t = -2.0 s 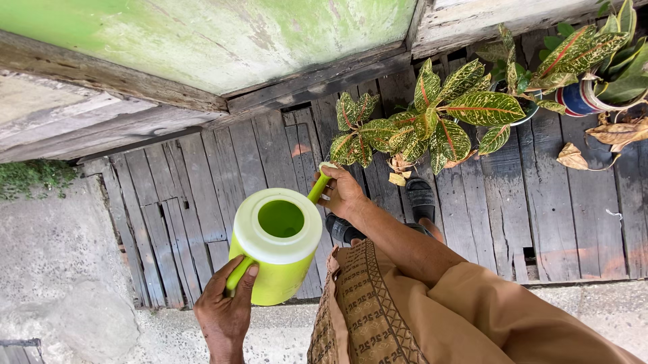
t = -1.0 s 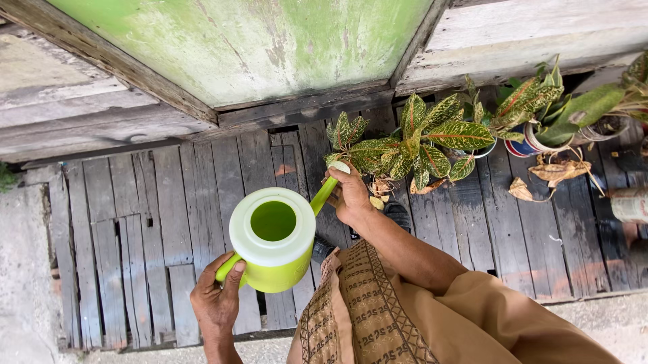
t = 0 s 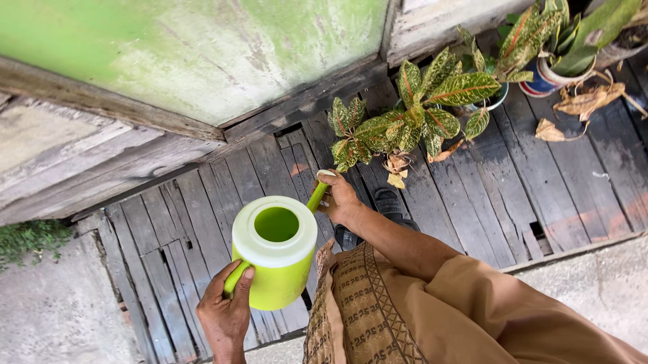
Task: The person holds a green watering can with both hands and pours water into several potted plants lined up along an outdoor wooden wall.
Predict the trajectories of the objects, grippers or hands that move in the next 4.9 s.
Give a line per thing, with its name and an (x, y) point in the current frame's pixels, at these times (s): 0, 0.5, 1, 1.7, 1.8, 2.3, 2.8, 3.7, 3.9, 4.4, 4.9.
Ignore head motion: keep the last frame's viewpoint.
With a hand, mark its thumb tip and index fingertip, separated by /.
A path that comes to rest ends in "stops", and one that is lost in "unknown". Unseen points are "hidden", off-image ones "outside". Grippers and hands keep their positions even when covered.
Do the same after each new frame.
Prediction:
green watering can with white top: (274, 252) (284, 237) (280, 231) (198, 254) (190, 259) (200, 242) (226, 212) (202, 198) (200, 198) (214, 205) (246, 201)
left hand: (249, 272)/(235, 264) (263, 257)/(247, 251) (252, 257)/(242, 252) (156, 279)/(153, 268) (147, 282)/(143, 270) (158, 260)/(151, 247) (189, 229)/(180, 216) (150, 203)/(146, 193) (148, 202)/(145, 192) (174, 212)/(170, 200) (217, 209)/(210, 195)
right hand: (321, 176)/(322, 172) (326, 163)/(327, 160) (328, 160)/(333, 150) (272, 200)/(287, 184) (268, 204)/(282, 190) (281, 179)/(296, 172) (305, 155)/(317, 150) (295, 158)/(314, 153) (294, 160)/(313, 156) (303, 162)/(315, 160) (325, 151)/(326, 150)

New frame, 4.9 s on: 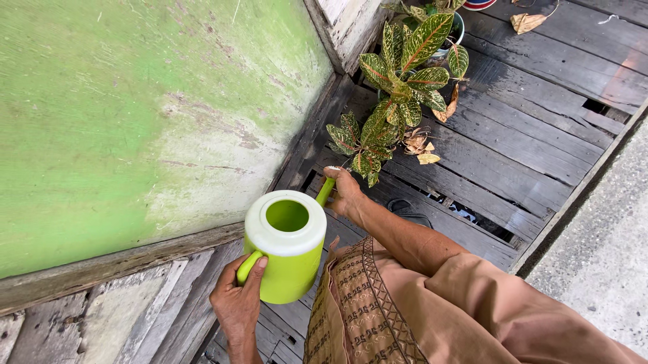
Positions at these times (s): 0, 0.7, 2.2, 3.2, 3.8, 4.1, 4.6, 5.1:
green watering can with white top: (285, 246) (291, 251) (268, 250) (262, 263) (275, 246) (270, 248) (263, 266) (272, 257)
left hand: (261, 262)/(252, 255) (262, 270)/(257, 262) (241, 269)/(233, 262) (233, 281)/(226, 274) (250, 266)/(241, 259) (240, 269)/(234, 263) (232, 286)/(225, 277) (245, 275)/(237, 266)
right hand: (325, 171)/(327, 169) (342, 175)/(348, 165) (318, 177)/(327, 169) (311, 192)/(319, 184) (323, 176)/(336, 169) (320, 178)/(330, 167) (316, 194)/(328, 183) (320, 186)/(324, 181)

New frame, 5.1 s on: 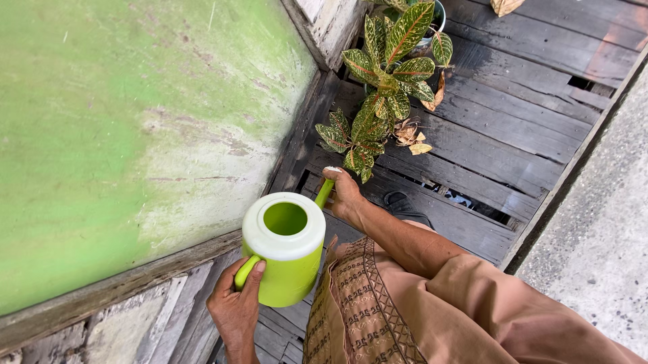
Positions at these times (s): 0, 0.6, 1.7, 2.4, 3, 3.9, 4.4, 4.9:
green watering can with white top: (282, 248) (287, 233) (287, 257) (288, 240) (287, 255) (315, 258) (320, 256) (315, 239)
left hand: (259, 267)/(249, 259) (266, 255)/(256, 249) (260, 276)/(250, 268) (267, 260)/(256, 254) (265, 283)/(253, 274) (296, 295)/(285, 286) (298, 288)/(282, 280) (297, 266)/(280, 258)
right hand: (324, 174)/(326, 169) (325, 159)/(332, 151) (331, 180)/(332, 177) (321, 164)/(324, 160) (321, 172)/(329, 161) (348, 163)/(347, 156) (351, 164)/(350, 168) (343, 156)/(339, 162)

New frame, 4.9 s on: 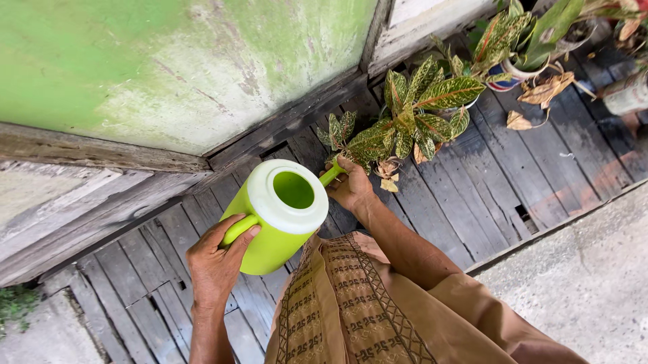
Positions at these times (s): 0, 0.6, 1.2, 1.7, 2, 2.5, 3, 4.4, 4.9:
green watering can with white top: (277, 215) (285, 210) (285, 219) (271, 223) (262, 219) (256, 209) (255, 214) (267, 214) (264, 210)
left hand: (254, 232)/(241, 215) (263, 226)/(252, 209) (251, 237)/(239, 222) (240, 240)/(226, 225) (233, 232)/(220, 215) (230, 221)/(218, 206) (225, 227)/(213, 212) (246, 225)/(235, 207) (241, 217)/(229, 202)
right hand: (341, 156)/(332, 160) (349, 152)/(340, 154) (354, 152)/(350, 149) (338, 158)/(335, 162) (329, 159)/(324, 163) (321, 152)/(317, 158) (323, 155)/(320, 156) (331, 155)/(326, 159) (331, 151)/(327, 156)

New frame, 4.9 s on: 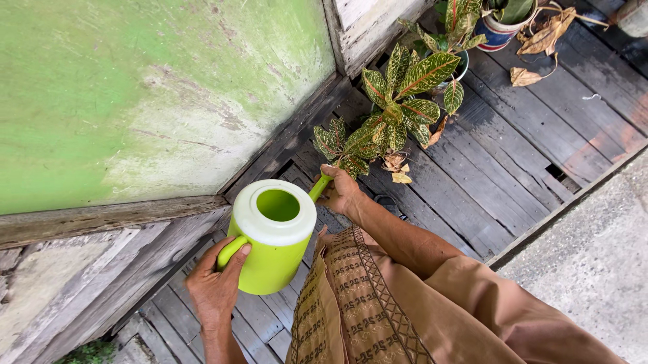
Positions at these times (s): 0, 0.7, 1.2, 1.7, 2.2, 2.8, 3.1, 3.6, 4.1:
green watering can with white top: (270, 236) (271, 241) (266, 247) (269, 230) (270, 237) (271, 242) (271, 246) (282, 229) (286, 242)
left hand: (245, 249)/(233, 238) (238, 264)/(227, 252) (236, 266)/(223, 253) (246, 245)/(233, 233) (240, 252)/(229, 239) (237, 266)/(226, 253) (238, 266)/(226, 253) (260, 246)/(247, 235) (264, 261)/(251, 253)
right hand: (323, 165)/(322, 170) (331, 164)/(328, 165) (322, 176)/(321, 179) (321, 163)/(319, 171) (326, 170)/(326, 168) (331, 169)/(332, 162) (331, 175)/(333, 169) (331, 162)/(329, 166) (325, 173)/(326, 171)

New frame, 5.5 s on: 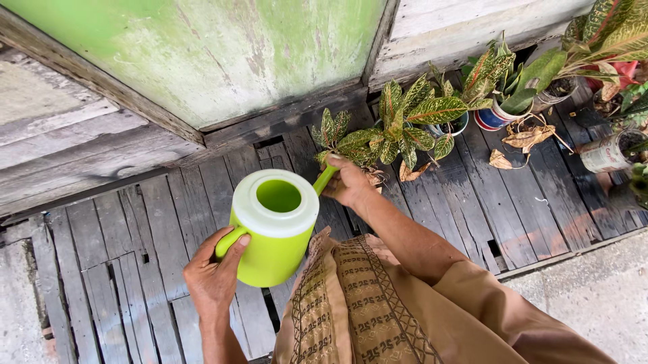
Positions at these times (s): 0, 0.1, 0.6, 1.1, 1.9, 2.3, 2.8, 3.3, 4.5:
green watering can with white top: (273, 226) (270, 232) (281, 216) (281, 211) (271, 209) (281, 207) (277, 204) (277, 191) (327, 156)
left hand: (244, 239)/(231, 227) (243, 242)/(229, 230) (266, 222)/(249, 214) (264, 218)/(248, 210) (241, 225)/(227, 216) (259, 214)/(243, 202) (262, 203)/(246, 192) (251, 201)/(237, 190) (323, 150)/(313, 134)
right hand: (328, 156)/(327, 157) (323, 163)/(321, 167) (319, 154)/(319, 156) (319, 149)/(318, 154) (326, 137)/(323, 135) (326, 143)/(324, 148) (319, 146)/(315, 156) (331, 134)/(331, 133) (377, 119)/(372, 124)

